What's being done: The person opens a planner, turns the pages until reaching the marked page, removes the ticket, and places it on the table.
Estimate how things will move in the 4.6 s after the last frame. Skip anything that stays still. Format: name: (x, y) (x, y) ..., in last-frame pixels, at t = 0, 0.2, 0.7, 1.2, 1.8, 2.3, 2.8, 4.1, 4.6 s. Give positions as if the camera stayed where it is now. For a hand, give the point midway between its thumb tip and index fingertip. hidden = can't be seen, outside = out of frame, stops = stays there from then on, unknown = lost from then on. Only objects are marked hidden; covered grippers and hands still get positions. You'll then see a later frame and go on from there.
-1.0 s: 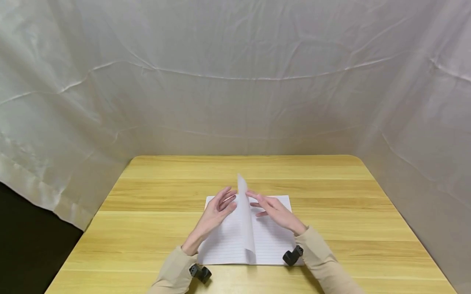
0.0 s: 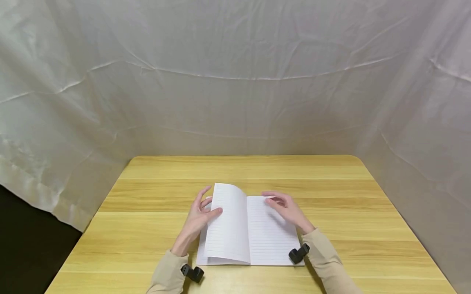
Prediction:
left hand: (218, 199) (220, 204) (217, 213) (217, 216) (231, 216) (238, 221) (236, 222) unknown
right hand: (266, 198) (274, 195) (281, 198) (283, 199) (283, 200) (283, 201) (283, 201) (287, 201) (284, 196)

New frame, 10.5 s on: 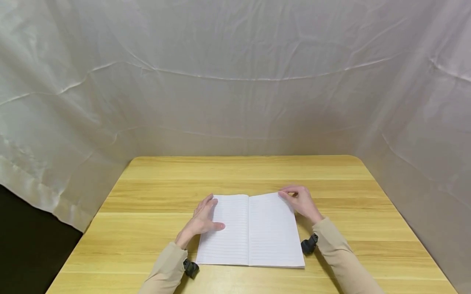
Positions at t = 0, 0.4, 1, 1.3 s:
left hand: (222, 213) (224, 210) (230, 206) (237, 203)
right hand: (280, 193) (280, 189) (276, 190) (265, 195)

